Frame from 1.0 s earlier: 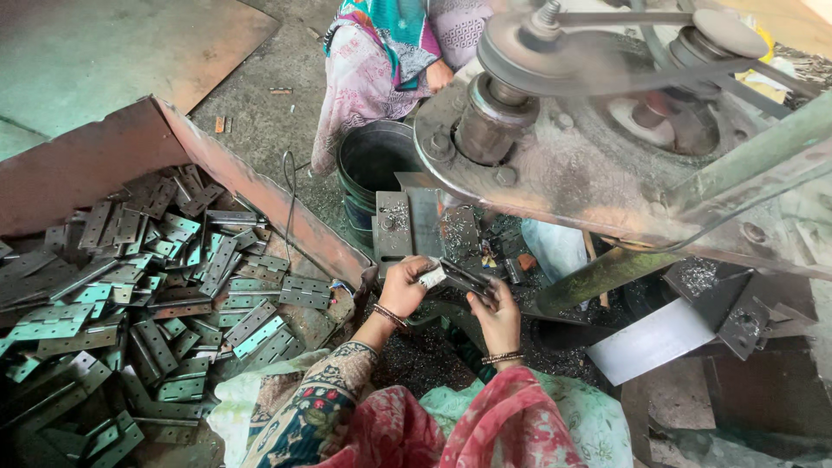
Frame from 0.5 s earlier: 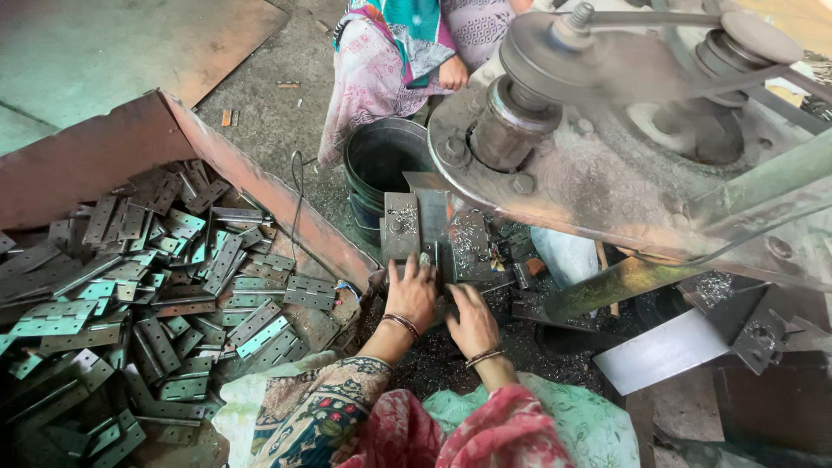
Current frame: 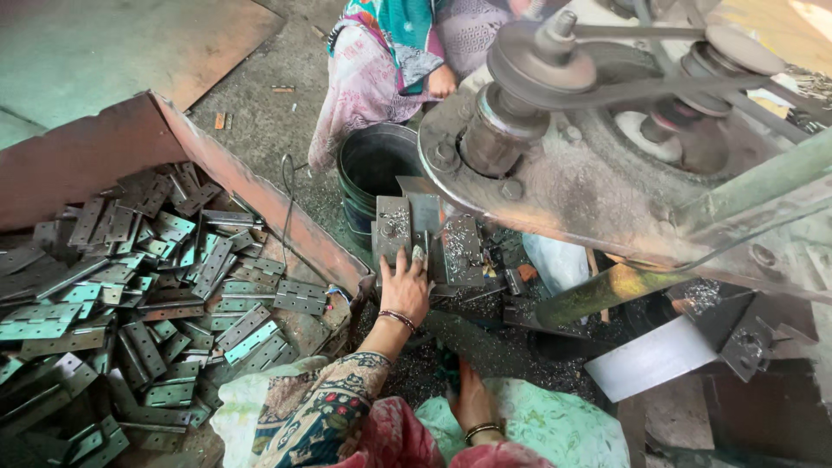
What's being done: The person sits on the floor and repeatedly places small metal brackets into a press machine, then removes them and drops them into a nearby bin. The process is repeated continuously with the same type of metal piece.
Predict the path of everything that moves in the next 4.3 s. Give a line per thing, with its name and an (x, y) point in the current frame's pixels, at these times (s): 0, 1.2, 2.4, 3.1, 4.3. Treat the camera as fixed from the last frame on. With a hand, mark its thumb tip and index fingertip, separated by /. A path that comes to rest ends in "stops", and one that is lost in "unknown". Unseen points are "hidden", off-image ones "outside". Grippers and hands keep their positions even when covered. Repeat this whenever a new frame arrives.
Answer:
steel hinge with holes: (425, 250) (427, 223) (427, 216) stops
press lever with teal grip: (450, 369) (465, 367) (468, 365) (471, 351) (462, 350)
left hand: (428, 278)/(421, 256) (426, 254)/(421, 247) (432, 262)/(423, 248) (411, 259)/(404, 239) (281, 317)/(267, 298)
right hand: (449, 384)/(464, 347) (462, 388)/(477, 357) (467, 385)/(481, 357) (467, 365)/(480, 336) (459, 365)/(474, 335)

